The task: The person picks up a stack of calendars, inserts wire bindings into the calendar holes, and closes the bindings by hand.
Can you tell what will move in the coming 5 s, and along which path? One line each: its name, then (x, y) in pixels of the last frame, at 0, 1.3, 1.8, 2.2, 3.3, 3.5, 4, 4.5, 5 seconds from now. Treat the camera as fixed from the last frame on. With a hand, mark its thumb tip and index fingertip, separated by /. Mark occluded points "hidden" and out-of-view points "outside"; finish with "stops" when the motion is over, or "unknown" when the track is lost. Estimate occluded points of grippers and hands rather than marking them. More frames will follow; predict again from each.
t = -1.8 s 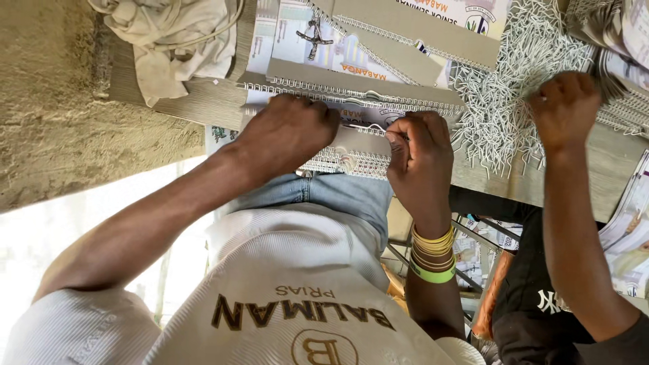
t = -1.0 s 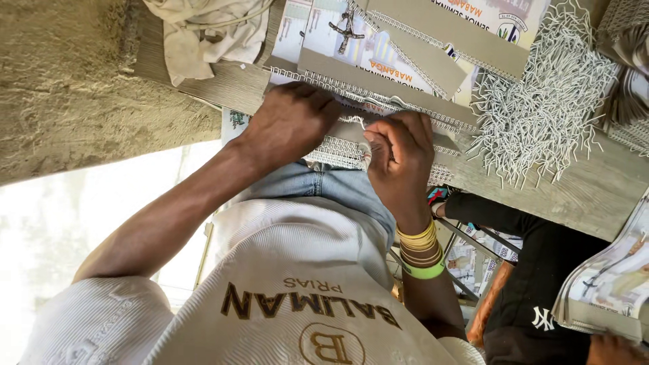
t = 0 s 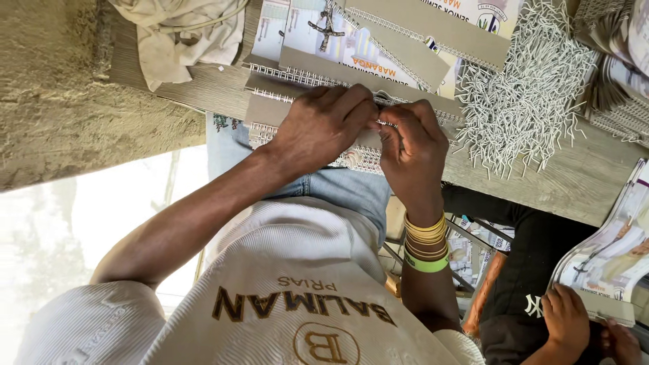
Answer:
stack of wire-bound calendars: (355, 79) (397, 51) (396, 39) (394, 40) (404, 35) (399, 18) (361, 64) (359, 60) (357, 70)
white wire hanger hook: hidden hidden hidden hidden (395, 60) (392, 60) (391, 84) (389, 109) (370, 122)
left hand: (372, 109)/(365, 114) (358, 96)/(376, 43) (361, 88)/(376, 30) (362, 88)/(373, 20) (347, 89)/(382, 26) (343, 94)/(373, 32) (322, 139)/(330, 125) (314, 120)/(312, 118) (329, 108)/(324, 110)
right hand: (381, 116)/(379, 115) (459, 114)/(463, 118) (462, 118)/(447, 105) (472, 125)/(454, 113) (398, 111)/(402, 76) (408, 78)/(410, 52) (394, 105)/(410, 121) (398, 112)/(394, 111) (395, 122)/(388, 122)

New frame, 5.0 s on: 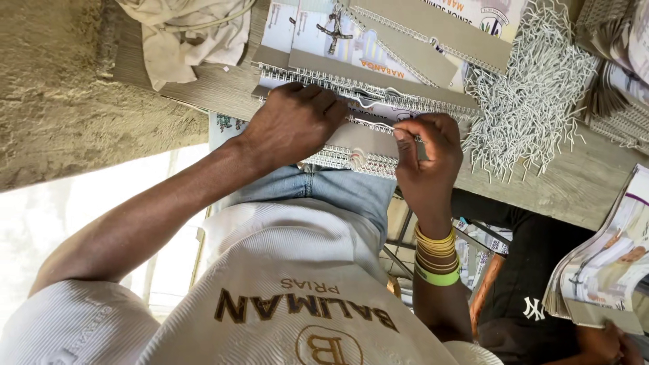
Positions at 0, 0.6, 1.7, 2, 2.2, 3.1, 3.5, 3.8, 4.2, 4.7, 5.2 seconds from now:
stack of wire-bound calendars: (365, 73) (361, 65) (363, 71) (361, 70) (360, 70) (359, 72) (361, 68) (372, 65) (379, 61) (372, 50) (372, 67)
white wire hanger hook: (377, 125) (359, 119) (378, 124) (385, 124) (387, 124) (380, 121) (383, 113) hidden hidden hidden hidden
left hand: (337, 110)/(331, 112) (329, 105)/(325, 109) (367, 116)/(365, 122) (366, 113)/(370, 120) (366, 114)/(367, 119) (376, 116)/(378, 113) (368, 143)/(365, 142) (375, 117)/(377, 118) (378, 111)/(399, 83) (377, 105)/(397, 78) (353, 128)/(384, 94)
right hand: (402, 125)/(396, 125) (376, 123)/(373, 123) (381, 121)/(378, 120) (383, 116)/(381, 114) (385, 116)/(381, 115) (378, 119)/(383, 116) (385, 113)/(393, 109) (517, 136)/(519, 133) (471, 116)/(468, 118) (524, 119)/(526, 116) (443, 151)/(428, 131)

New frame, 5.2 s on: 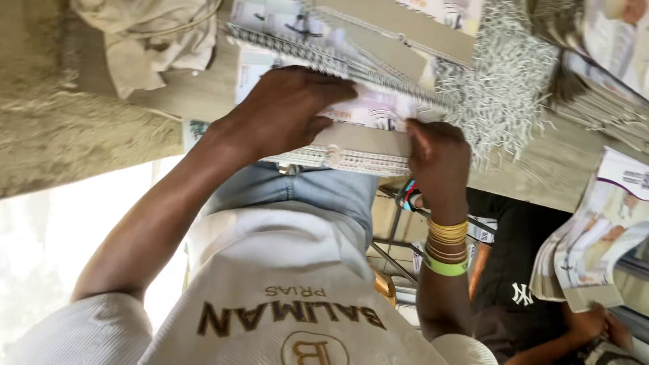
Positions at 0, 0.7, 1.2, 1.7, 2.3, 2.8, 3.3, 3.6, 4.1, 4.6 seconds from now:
stack of wire-bound calendars: (340, 59) (330, 75) (333, 85) (331, 82) (330, 78) (334, 72) (333, 71) (330, 71) (332, 69) (345, 75)
white wire hanger hook: hidden (355, 129) (358, 132) (353, 134) (326, 121) (361, 130) (371, 126) (371, 126) (373, 122) hidden
left hand: (326, 120)/(354, 85) (311, 152)/(300, 146) (311, 123)/(306, 127) (322, 119)/(312, 124) (296, 109)/(287, 121) (352, 126)/(348, 128) (355, 114)/(353, 116) (353, 111)/(352, 117) (372, 119)/(356, 112) (348, 119)/(364, 115)
right hand: (418, 140)/(402, 121) (379, 129)/(375, 129) (379, 136)/(377, 133) (371, 138)/(370, 135) (340, 130)/(338, 128) (365, 120)/(363, 121) (364, 119)/(368, 119) (364, 119)/(367, 119) (365, 116)/(369, 113) (445, 121)/(449, 112)

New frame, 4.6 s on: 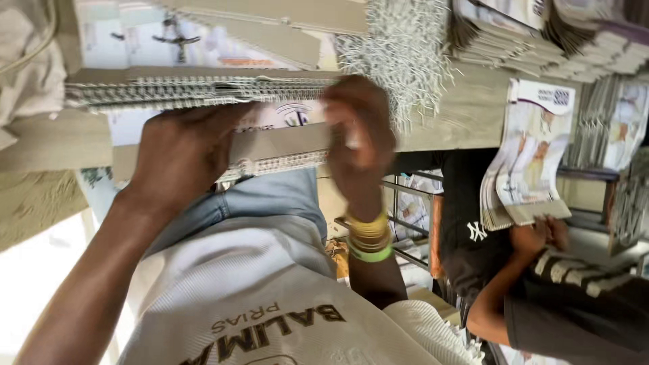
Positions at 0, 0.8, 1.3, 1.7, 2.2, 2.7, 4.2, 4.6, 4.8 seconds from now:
stack of wire-bound calendars: (213, 79) (209, 41) (208, 71) (206, 85) (214, 95) (207, 96) (195, 91) (204, 91) (202, 91)
white wire hanger hook: hidden hidden (267, 134) (257, 149) (252, 146) (245, 151) (218, 146) (247, 147) (253, 144)
left hand: (234, 125)/(251, 116) (212, 77)/(233, 47) (261, 140)/(252, 135) (257, 149)/(244, 151) (215, 173)/(214, 176) (197, 150)/(199, 156) (186, 140)/(180, 147) (233, 142)/(235, 147) (237, 142)/(230, 151)
right hand: (326, 104)/(325, 95) (373, 64)/(373, 70) (285, 140)/(288, 134) (266, 148)/(257, 144) (281, 146)/(263, 143) (269, 145)/(264, 146) (219, 160)/(227, 140) (241, 144)/(250, 144) (244, 142)/(250, 141)

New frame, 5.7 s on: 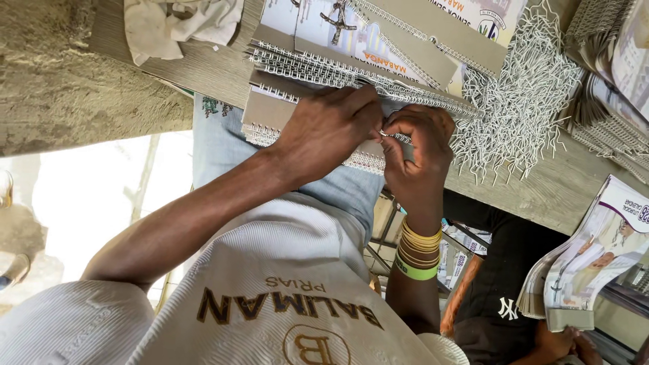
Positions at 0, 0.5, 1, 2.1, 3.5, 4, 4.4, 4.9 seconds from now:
stack of wire-bound calendars: (363, 69) (351, 61) (334, 60) (374, 54) (352, 82) (355, 84) (355, 79) (356, 74)
white wire hanger hook: hidden hidden hidden hidden (355, 143) (344, 135) (366, 146) (376, 138)
left hand: (379, 124)/(370, 119) (391, 143)/(387, 120) (361, 143)/(362, 139) (386, 97)/(412, 87) (321, 127)/(317, 137) (306, 116)/(308, 124) (362, 146)/(359, 144) (363, 118)/(363, 123)
right hand: (380, 127)/(388, 131) (380, 134)/(388, 141) (378, 112)/(389, 118) (477, 155)/(474, 154) (373, 150)/(370, 151) (358, 140)/(354, 142) (366, 140)/(370, 141) (376, 131)/(376, 132)

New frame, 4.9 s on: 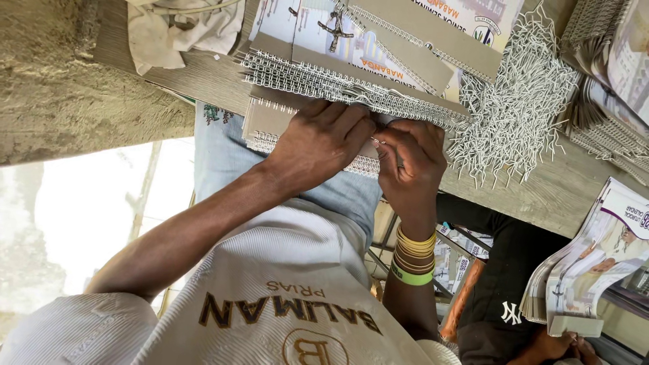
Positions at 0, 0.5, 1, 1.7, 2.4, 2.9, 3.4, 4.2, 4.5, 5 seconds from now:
stack of wire-bound calendars: (355, 79) (354, 79) (355, 75) (351, 76) (352, 76) (354, 77) (347, 83) (367, 52) (361, 64) (356, 91)
white wire hanger hook: hidden hidden hidden hidden hidden hidden hidden hidden (394, 138) (379, 146)
left hand: (362, 122)/(363, 127) (367, 120)/(362, 123) (368, 119)/(369, 119) (364, 119)/(368, 121) (364, 120)/(368, 122) (370, 123)/(367, 127) (352, 141)/(378, 132) (350, 97)/(402, 74) (359, 123)/(389, 108) (320, 138)/(325, 139)
right hand: (376, 134)/(375, 135) (379, 133)/(380, 128) (384, 134)/(382, 133) (384, 132)/(381, 132) (384, 128)/(381, 137) (378, 134)/(383, 134) (424, 135)/(416, 137) (466, 156)/(465, 155) (410, 155)/(403, 147) (403, 146)/(398, 148)

